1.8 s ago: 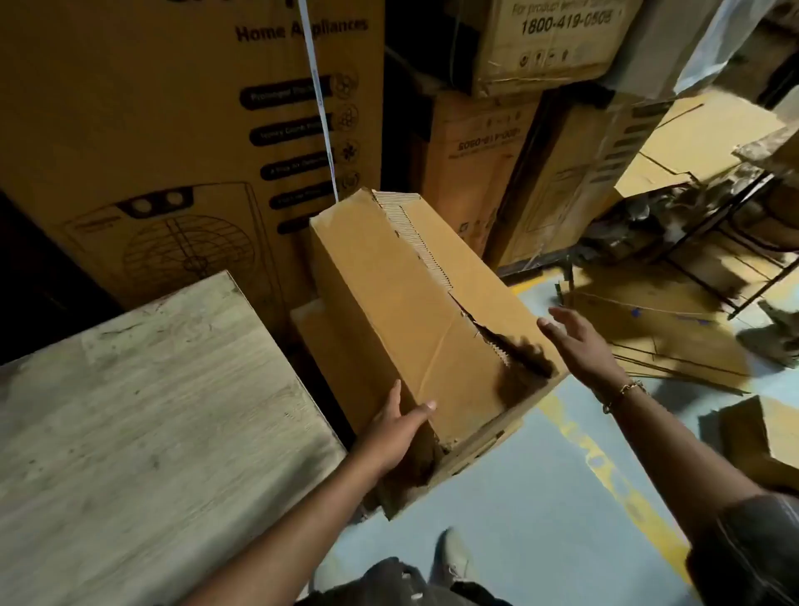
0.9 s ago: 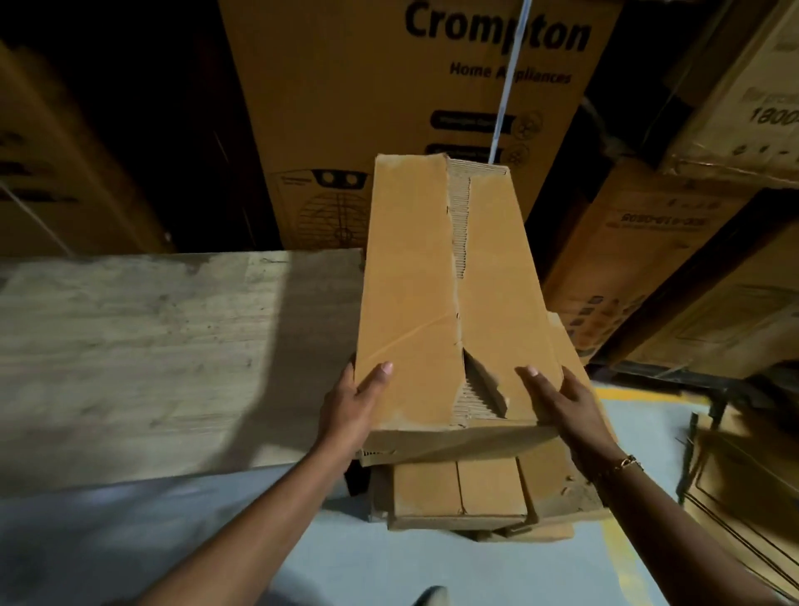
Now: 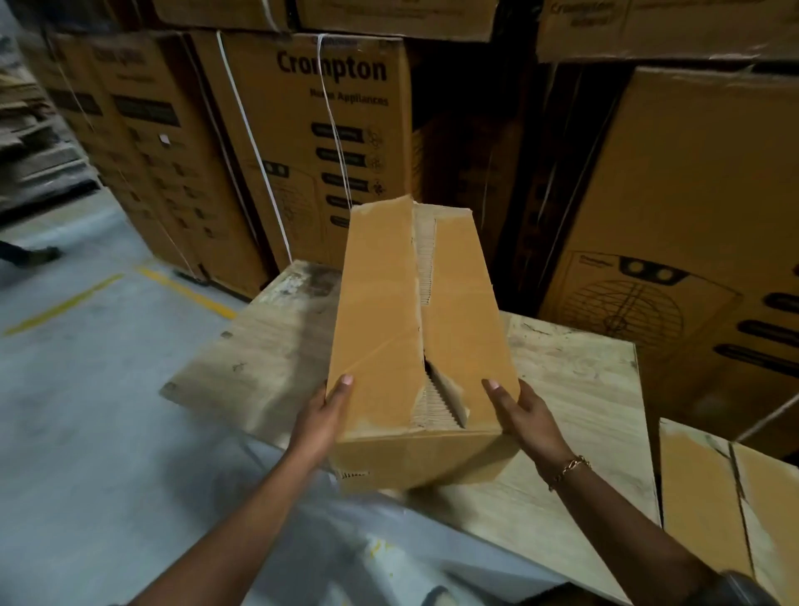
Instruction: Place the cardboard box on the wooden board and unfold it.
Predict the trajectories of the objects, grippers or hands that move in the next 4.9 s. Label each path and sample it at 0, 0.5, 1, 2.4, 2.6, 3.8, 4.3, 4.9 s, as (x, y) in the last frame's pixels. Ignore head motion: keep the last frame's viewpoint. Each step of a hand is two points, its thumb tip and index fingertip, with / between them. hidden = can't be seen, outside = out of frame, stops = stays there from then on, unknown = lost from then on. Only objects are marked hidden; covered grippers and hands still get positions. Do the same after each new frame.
brown cardboard box with torn flaps: (422, 337) (402, 330) (351, 335) (396, 330) (396, 321) (396, 299) (395, 300) (398, 335)
left hand: (349, 376)/(342, 382) (379, 417)/(334, 350) (268, 388)/(202, 386) (384, 339)/(364, 352) (354, 311)/(349, 335) (333, 340)/(322, 292) (334, 333)/(317, 283) (345, 388)/(313, 352)
right hand: (491, 381)/(494, 375) (451, 368)/(477, 339) (389, 392)/(414, 353) (504, 344)/(504, 353) (492, 325)/(496, 326) (410, 221)/(420, 201) (441, 252)/(445, 223) (480, 400)/(485, 363)

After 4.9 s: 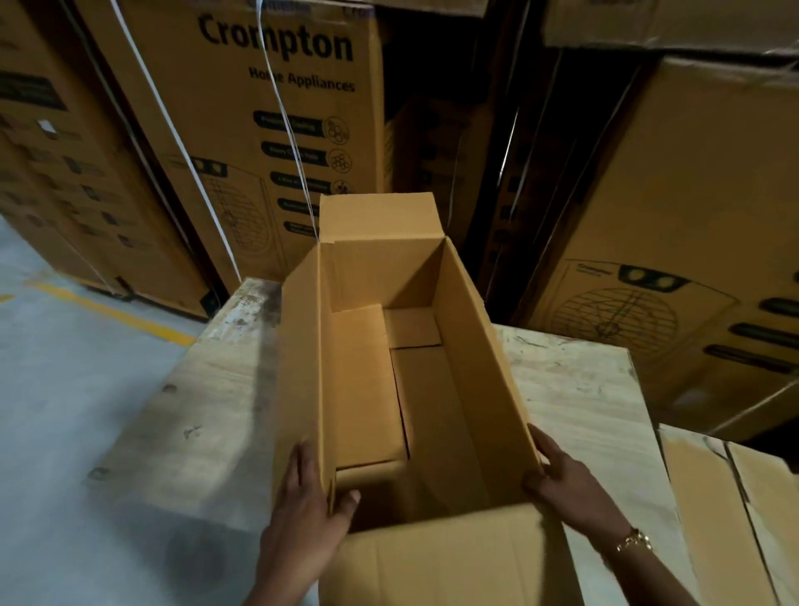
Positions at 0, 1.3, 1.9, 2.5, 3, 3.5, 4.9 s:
brown cardboard box with torn flaps: (412, 400) (377, 392) (374, 369) (346, 393) (349, 388) (363, 395) (348, 444)
left hand: (356, 485)/(304, 435) (321, 450)/(323, 440) (278, 390)/(308, 405) (210, 426)/(220, 436) (315, 488)/(346, 402) (307, 506)/(345, 414) outside/(273, 592)
right hand: (524, 476)/(519, 423) (410, 429)/(442, 383) (408, 440)/(453, 386) (257, 461)/(288, 409) (348, 445)/(423, 394) (360, 433)/(397, 410) (467, 377)/(475, 335)

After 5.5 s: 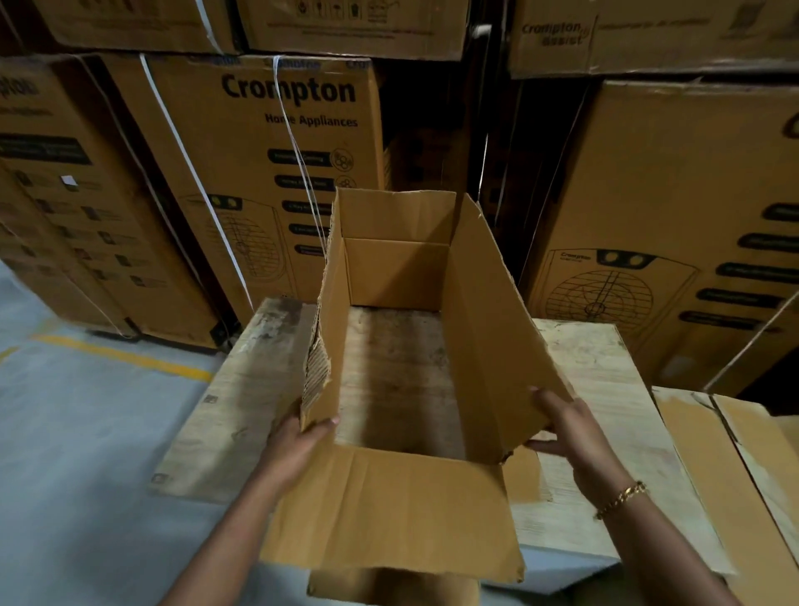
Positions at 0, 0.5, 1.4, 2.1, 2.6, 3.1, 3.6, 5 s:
brown cardboard box with torn flaps: (406, 381) (399, 354) (399, 364) (382, 397) (395, 376) (420, 315) (430, 457) (431, 453)
left hand: (340, 416)/(323, 406) (312, 298)/(319, 311) (467, 489)/(474, 433) (286, 507)/(326, 455) (257, 416)/(282, 389) (266, 387)/(295, 343) (276, 597)/(325, 554) (313, 523)/(304, 547)
right hand: (530, 387)/(524, 384) (476, 400)/(468, 406) (525, 443)/(531, 432) (422, 545)/(419, 474) (475, 455)/(452, 429) (592, 406)/(552, 372) outside/(501, 586) (557, 569)/(567, 564)

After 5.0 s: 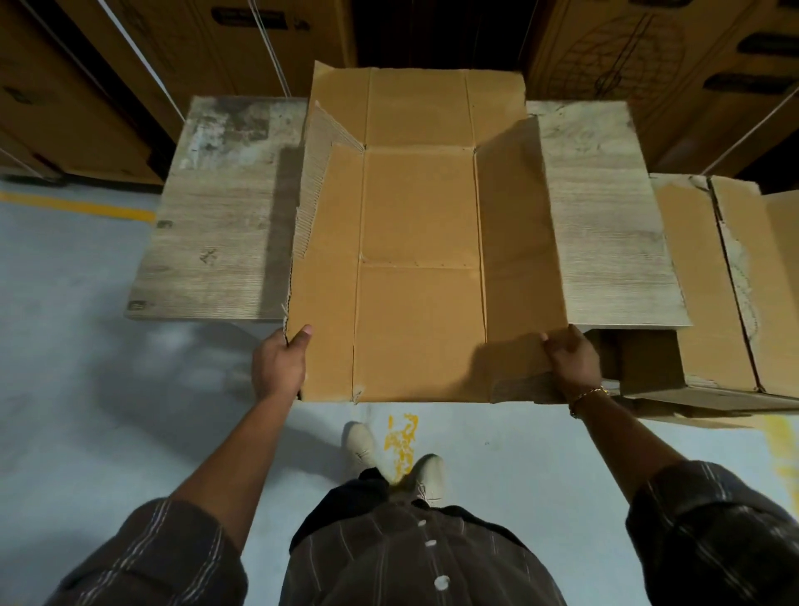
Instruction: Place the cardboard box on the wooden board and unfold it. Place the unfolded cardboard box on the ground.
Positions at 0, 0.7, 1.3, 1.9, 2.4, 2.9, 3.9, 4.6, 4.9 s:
brown cardboard box with torn flaps: (421, 250) (271, 224) outside outside outside (102, 260) (149, 279) stops
left hand: (307, 324)/(302, 345) (93, 349)/(111, 361) outside outside outside (6, 281)/(16, 287) (59, 319)/(61, 314) outside outside/(31, 183)
right hand: (541, 336)/(549, 332) (432, 285)/(437, 281) (74, 257)/(88, 252) (25, 239)/(36, 241) (50, 260)/(57, 261) (146, 291)/(162, 290) (161, 331)/(183, 325) outside/(53, 242) (62, 254)/(127, 235)

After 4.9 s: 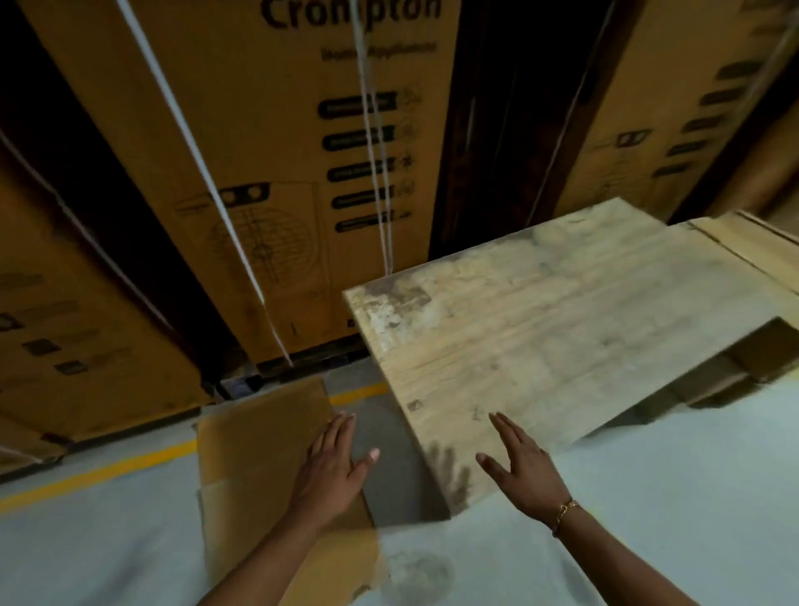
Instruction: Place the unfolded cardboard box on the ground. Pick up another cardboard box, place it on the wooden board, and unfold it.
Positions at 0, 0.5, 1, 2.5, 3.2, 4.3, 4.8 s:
brown cardboard box with peeled seam: (753, 260) (753, 260) (753, 260) (779, 268) outside (720, 235) (653, 262)
left hand: (374, 447)/(352, 410) (649, 363)/(608, 331) (762, 299)/(732, 279) outside/(783, 321) outside outside (770, 268)/(706, 288)
right hand: (479, 452)/(491, 411) (756, 381)/(759, 352) outside outside outside outside (788, 238)/(723, 253)

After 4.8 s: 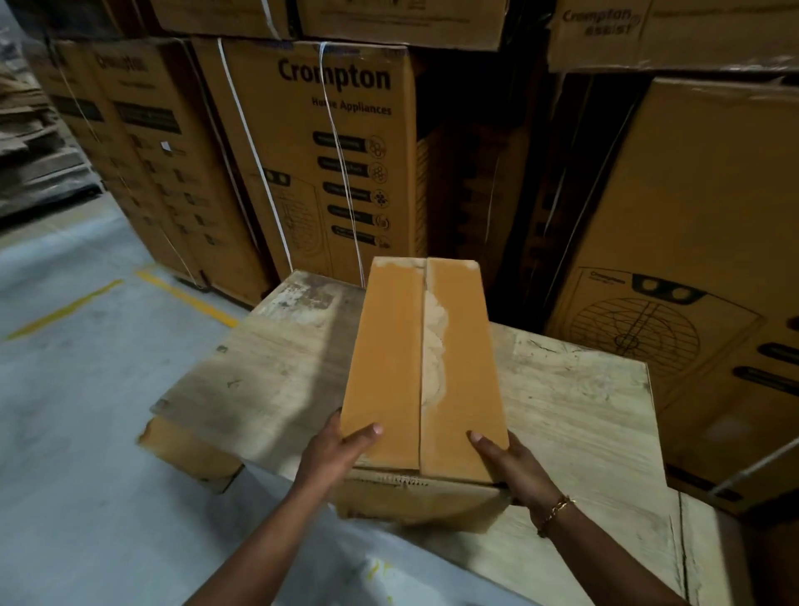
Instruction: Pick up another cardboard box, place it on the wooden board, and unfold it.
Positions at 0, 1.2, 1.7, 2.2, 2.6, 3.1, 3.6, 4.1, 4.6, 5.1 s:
brown cardboard box with peeled seam: (424, 381) (416, 390) (408, 393) (397, 383) (398, 402) (401, 388) (392, 380) (398, 359) (411, 361) (402, 366)
left hand: (385, 423)/(359, 405) (397, 430)/(395, 418) (326, 428)/(310, 422) (309, 422)/(309, 423) (340, 492)/(326, 416) (359, 501)/(326, 405) (347, 407)/(321, 361) (353, 357)/(340, 316) stops
right hand: (474, 431)/(482, 424) (494, 459)/(506, 473) (468, 463)/(476, 427) (395, 414)/(427, 437) (467, 462)/(476, 442) (440, 517)/(491, 421) (426, 391)/(462, 364) (421, 293)/(424, 302) (441, 269)/(452, 255) (456, 337)/(480, 301)

